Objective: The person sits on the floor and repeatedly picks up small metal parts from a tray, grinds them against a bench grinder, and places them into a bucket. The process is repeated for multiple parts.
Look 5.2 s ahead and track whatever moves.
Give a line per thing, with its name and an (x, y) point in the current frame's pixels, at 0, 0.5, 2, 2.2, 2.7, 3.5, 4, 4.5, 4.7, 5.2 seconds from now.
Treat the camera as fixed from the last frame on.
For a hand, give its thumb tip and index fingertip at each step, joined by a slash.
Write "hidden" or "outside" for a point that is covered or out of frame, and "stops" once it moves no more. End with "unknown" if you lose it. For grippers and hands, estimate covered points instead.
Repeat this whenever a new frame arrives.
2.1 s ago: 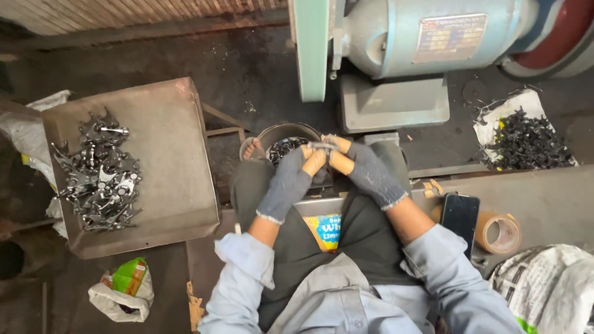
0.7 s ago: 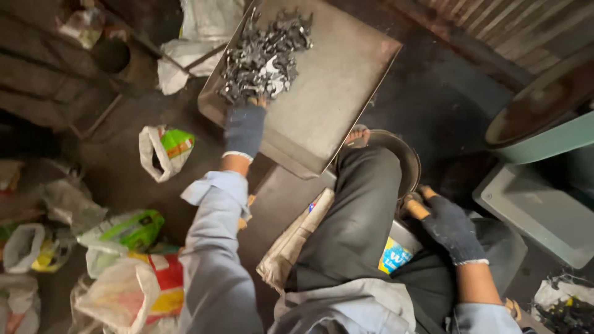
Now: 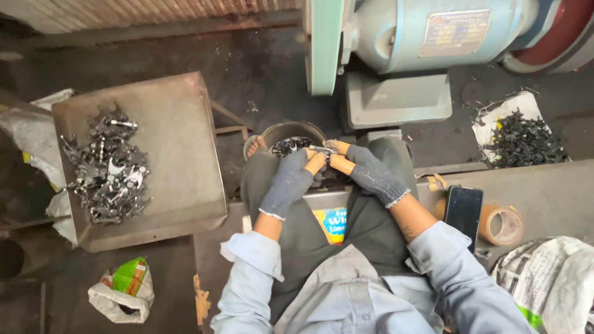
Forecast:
small forked metal part: (321, 150) (320, 102) hidden hidden hidden hidden hidden hidden hidden hidden
small forked metal part: hidden hidden (221, 153) (303, 144) (319, 102) (328, 98) hidden hidden hidden hidden
small forked metal part: hidden hidden hidden hidden hidden hidden hidden hidden (183, 162) (332, 163)
left hand: (321, 157)/(324, 161) (318, 104)/(317, 103) (217, 163)/(214, 151) (301, 155)/(297, 144) (321, 109)/(325, 111) (329, 106)/(326, 107) (134, 171)/(131, 163) (150, 164)/(144, 157) (189, 168)/(179, 161) (334, 177)/(330, 157)
right hand: (331, 158)/(325, 146) (324, 101)/(319, 109) (298, 179)/(298, 163) (314, 145)/(305, 145) (328, 104)/(319, 109) (337, 104)/(336, 100) (299, 182)/(300, 164) (311, 194)/(310, 175) (304, 194)/(302, 177) (333, 148)/(324, 155)

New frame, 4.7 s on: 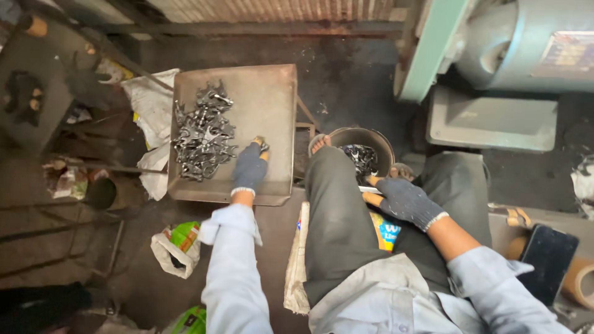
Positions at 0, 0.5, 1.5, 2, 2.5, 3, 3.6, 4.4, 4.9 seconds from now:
small forked metal part: (263, 146) (402, 175) (411, 112) hidden hidden hidden hidden hidden hidden
small forked metal part: hidden hidden hidden hidden (353, 141) (413, 143) (411, 113) hidden hidden
small forked metal part: hidden hidden hidden hidden (235, 161) (235, 161) (235, 161) (239, 153) (401, 158)
left hand: (266, 152)/(260, 144) (403, 188)/(403, 167) (411, 121)/(406, 123) (269, 145)/(272, 149) (348, 144)/(348, 133) (407, 147)/(407, 153) (407, 121)/(406, 122) (248, 157)/(247, 154) (402, 171)/(393, 146)
right hand: (366, 199)/(367, 182) (406, 160)/(394, 165) (422, 111)/(410, 118) (389, 164)/(394, 151) (375, 169)/(375, 157) (425, 149)/(413, 144) (418, 113)/(408, 118) (368, 184)/(369, 164) (416, 161)/(409, 148)

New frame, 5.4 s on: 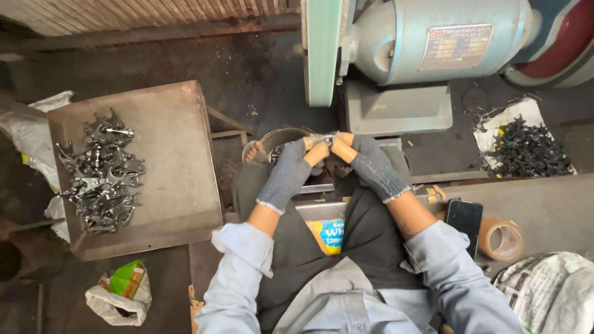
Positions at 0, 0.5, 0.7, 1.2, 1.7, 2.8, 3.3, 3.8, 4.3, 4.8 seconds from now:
small forked metal part: (325, 139) (319, 111) (321, 112) hidden hidden hidden hidden hidden hidden hidden
small forked metal part: hidden hidden hidden hidden hidden (142, 195) (142, 195) (178, 179) (217, 162) (320, 173)
left hand: (325, 149)/(328, 145) (317, 117)/(318, 117) (322, 120)/(322, 122) (252, 145)/(248, 132) (159, 178)/(155, 168) (312, 115)/(317, 116) (323, 115)/(323, 115) (157, 187)/(161, 191) (224, 167)/(226, 162) (322, 175)/(318, 178)
right hand: (335, 144)/(328, 146) (324, 112)/(318, 119) (328, 114)/(322, 125) (316, 147)/(323, 130) (293, 205)/(297, 187) (317, 109)/(309, 119) (330, 112)/(323, 120) (305, 184)/(310, 165) (289, 191)/(290, 167) (327, 166)/(318, 172)

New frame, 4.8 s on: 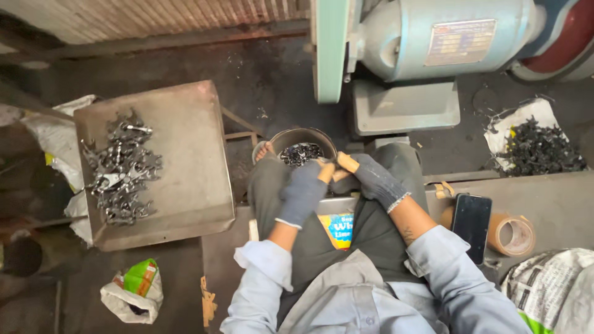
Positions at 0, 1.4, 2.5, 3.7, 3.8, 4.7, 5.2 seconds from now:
pile of shiny metal parts: (121, 170) (121, 170) (121, 170) (121, 170) (121, 170) (135, 180) (170, 181)
left hand: (333, 170)/(330, 173) (202, 165)/(203, 165) (326, 135)/(332, 141) (245, 145)/(231, 133) (188, 144)/(162, 135) (194, 152)/(182, 145) (119, 127)/(88, 127)
right hand: (338, 161)/(329, 168) (323, 160)/(326, 141) (338, 140)/(334, 137) (327, 153)/(335, 142) (320, 187)/(309, 169) (315, 188)/(310, 179) (315, 193)/(305, 177)

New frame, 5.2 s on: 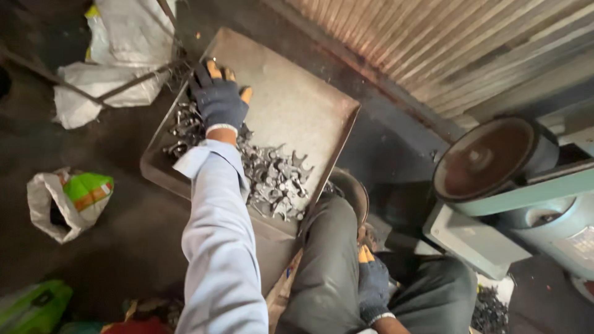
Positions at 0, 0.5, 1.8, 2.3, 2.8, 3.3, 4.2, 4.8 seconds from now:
small forked metal part: hidden hidden hidden hidden hidden hidden (417, 254) (418, 200)
pile of shiny metal parts: (246, 160) (249, 161) (272, 163) (280, 162) stops
left hand: (251, 85)/(226, 62) (259, 101)/(242, 91) (267, 137)/(245, 124) (263, 95)/(242, 100) (336, 126)/(328, 116) (337, 216)/(340, 196) (419, 261)/(421, 262) (413, 204)/(411, 202)
right hand: (359, 265)/(361, 245) (358, 259)/(358, 242) (350, 269)/(355, 248) (339, 275)/(345, 273) (349, 267)/(358, 262) (362, 253)/(373, 236) (428, 261)/(426, 244) (426, 208)/(415, 209)

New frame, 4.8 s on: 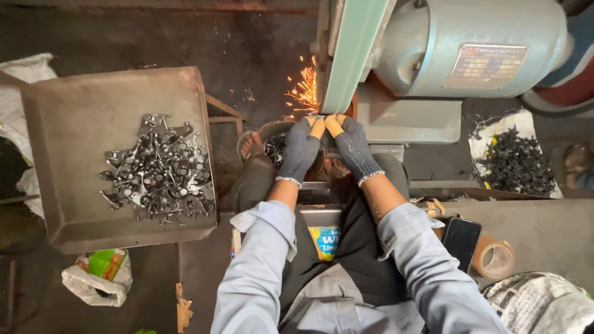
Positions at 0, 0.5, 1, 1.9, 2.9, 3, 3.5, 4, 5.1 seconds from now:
small forked metal part: hidden hidden hidden (327, 175) (336, 116) (324, 132) hidden hidden hidden
small forked metal part: hidden hidden hidden hidden hidden hidden (221, 121) (327, 146) hidden
left hand: (321, 124)/(321, 121) (330, 120)/(333, 119) (188, 126)/(182, 112) (331, 183)/(325, 179) (332, 125)/(330, 122) (306, 138)/(305, 132) (221, 131)/(219, 128) (325, 152)/(329, 154) (235, 136)/(231, 137)
right hand: (330, 120)/(324, 127) (339, 119)/(331, 125) (315, 183)/(318, 165) (341, 169)/(325, 181) (340, 126)/(336, 122) (334, 140)/(341, 126) (287, 187)/(287, 168) (337, 154)/(327, 156) (328, 161)/(333, 143)

